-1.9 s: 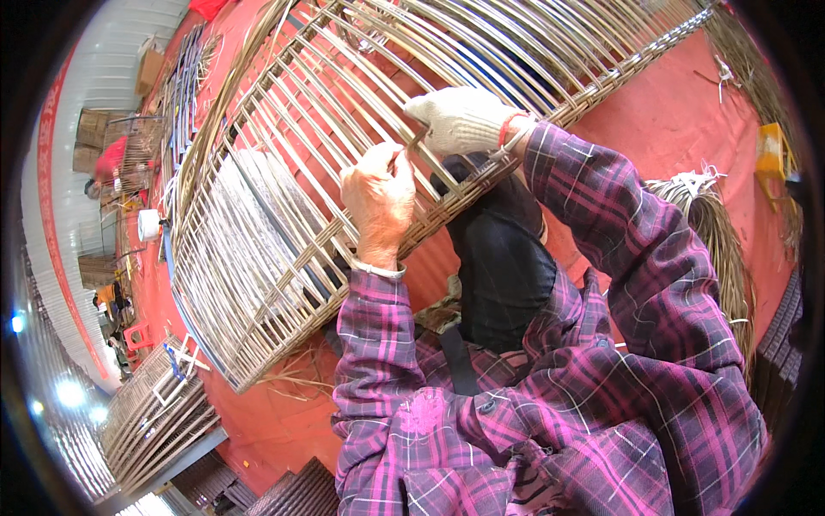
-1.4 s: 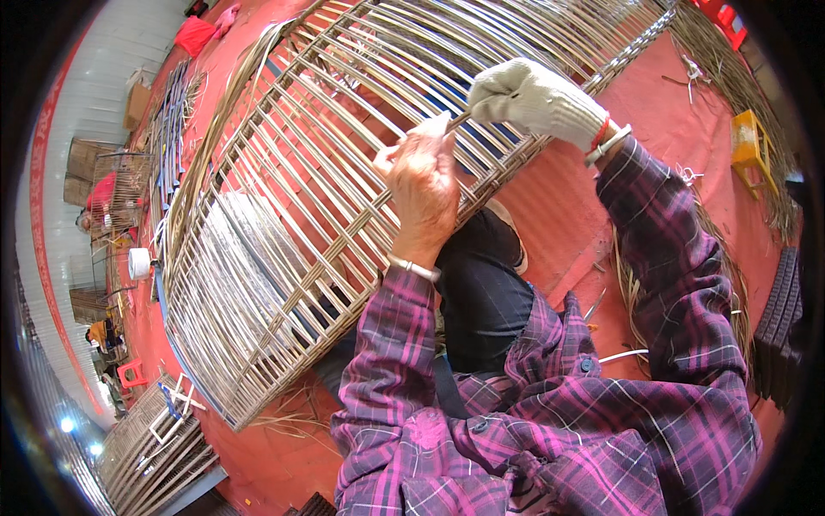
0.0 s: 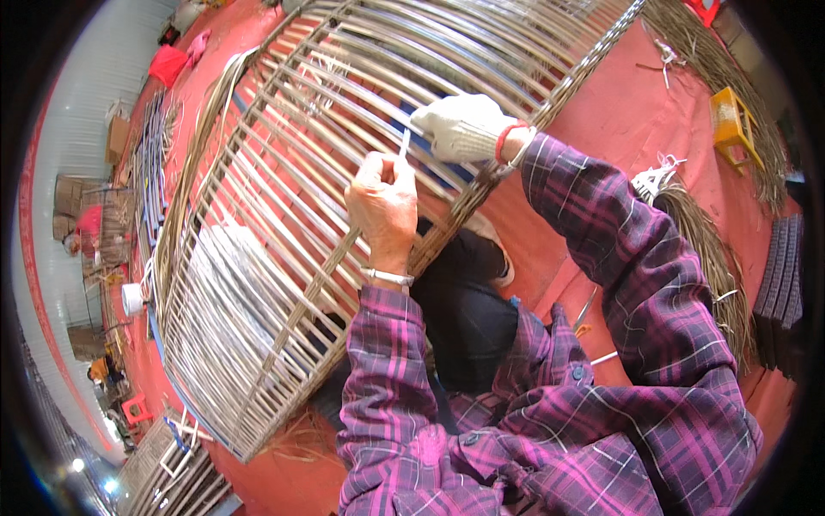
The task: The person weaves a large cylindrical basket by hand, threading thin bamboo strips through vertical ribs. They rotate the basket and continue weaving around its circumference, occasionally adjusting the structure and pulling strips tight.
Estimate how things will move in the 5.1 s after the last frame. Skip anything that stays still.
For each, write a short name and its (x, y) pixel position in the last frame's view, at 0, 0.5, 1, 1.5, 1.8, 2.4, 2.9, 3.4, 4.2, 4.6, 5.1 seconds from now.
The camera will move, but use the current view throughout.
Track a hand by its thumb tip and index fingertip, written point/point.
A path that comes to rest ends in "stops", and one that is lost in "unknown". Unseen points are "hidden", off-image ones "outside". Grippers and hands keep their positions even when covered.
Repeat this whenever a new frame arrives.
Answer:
thin brown weaving strip: (405, 142) (457, 105) (426, 116) (469, 100) (459, 119) (371, 253) (458, 177) (405, 217) (430, 212) (494, 152) (454, 174)
left hand: (402, 157)/(400, 165) (421, 120)/(420, 109) (414, 124)/(413, 142) (454, 118)/(439, 120) (454, 140)/(436, 149) (371, 279)/(365, 276) (450, 196)/(448, 170) (389, 236)/(387, 239) (422, 217)/(416, 214) (478, 173)/(476, 162) (451, 183)/(444, 191)
right hand: (437, 144)/(426, 134) (484, 80)/(485, 80) (455, 112)/(445, 99) (484, 81)/(486, 85) (474, 91)/(482, 91) (391, 212)/(398, 212) (464, 167)/(480, 174) (430, 202)/(428, 183) (450, 203)/(452, 204) (521, 144)/(503, 141) (472, 181)/(462, 170)

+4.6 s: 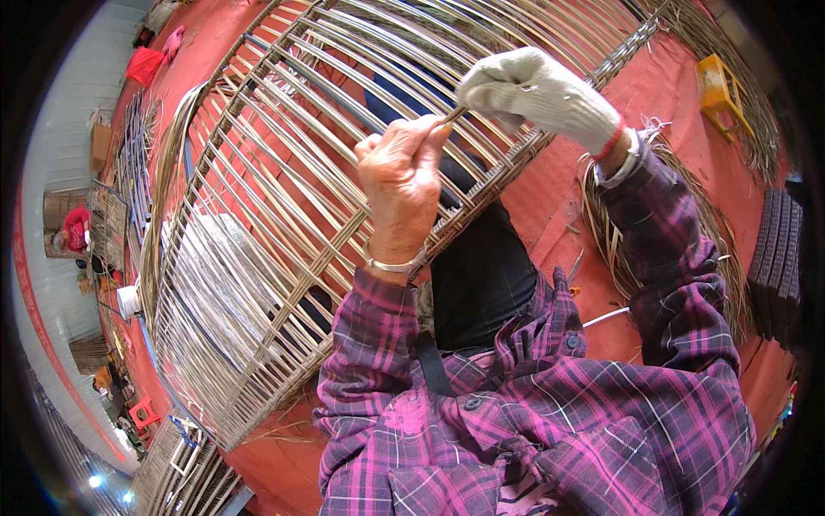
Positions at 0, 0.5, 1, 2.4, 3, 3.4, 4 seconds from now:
thin brown weaving strip: (452, 115) (418, 140) (480, 83) (470, 73) (537, 29) (496, 51) (564, 21)
left hand: (438, 137)/(435, 126) (416, 149)/(409, 158) (463, 99)/(460, 94) (458, 79)/(451, 91) (520, 38)/(516, 33) (488, 53)/(473, 68) (548, 25)/(549, 21)
right hand: (479, 105)/(461, 103) (437, 145)/(427, 136) (487, 67)/(474, 67) (482, 78)/(465, 68) (553, 12)/(541, 18) (503, 60)/(492, 53) (579, 13)/(572, 17)

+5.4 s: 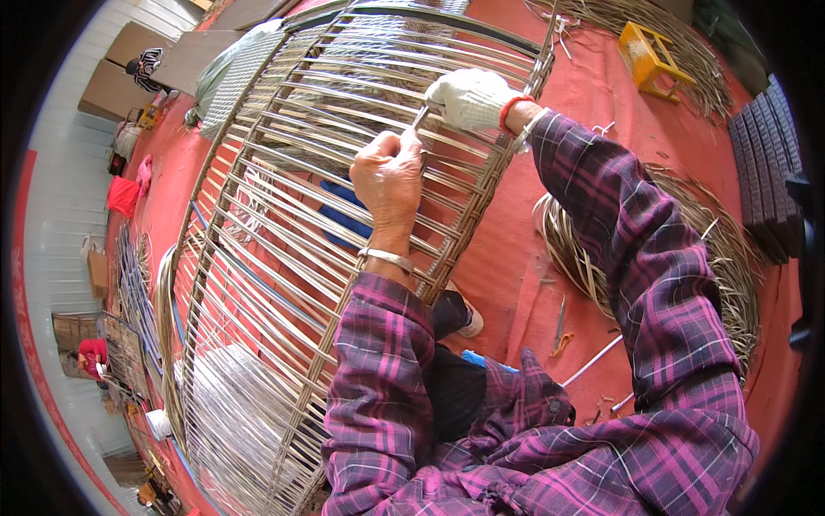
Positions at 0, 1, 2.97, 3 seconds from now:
thin brown weaving strip: (419, 119) (446, 58) (464, 98) (466, 96)
left hand: (411, 130)/(407, 150) (443, 79)/(445, 94) (459, 102)/(453, 110) (461, 101)/(454, 107)
right hand: (442, 108)/(436, 107) (466, 63)/(456, 59) (467, 100)/(477, 108) (469, 97)/(478, 103)

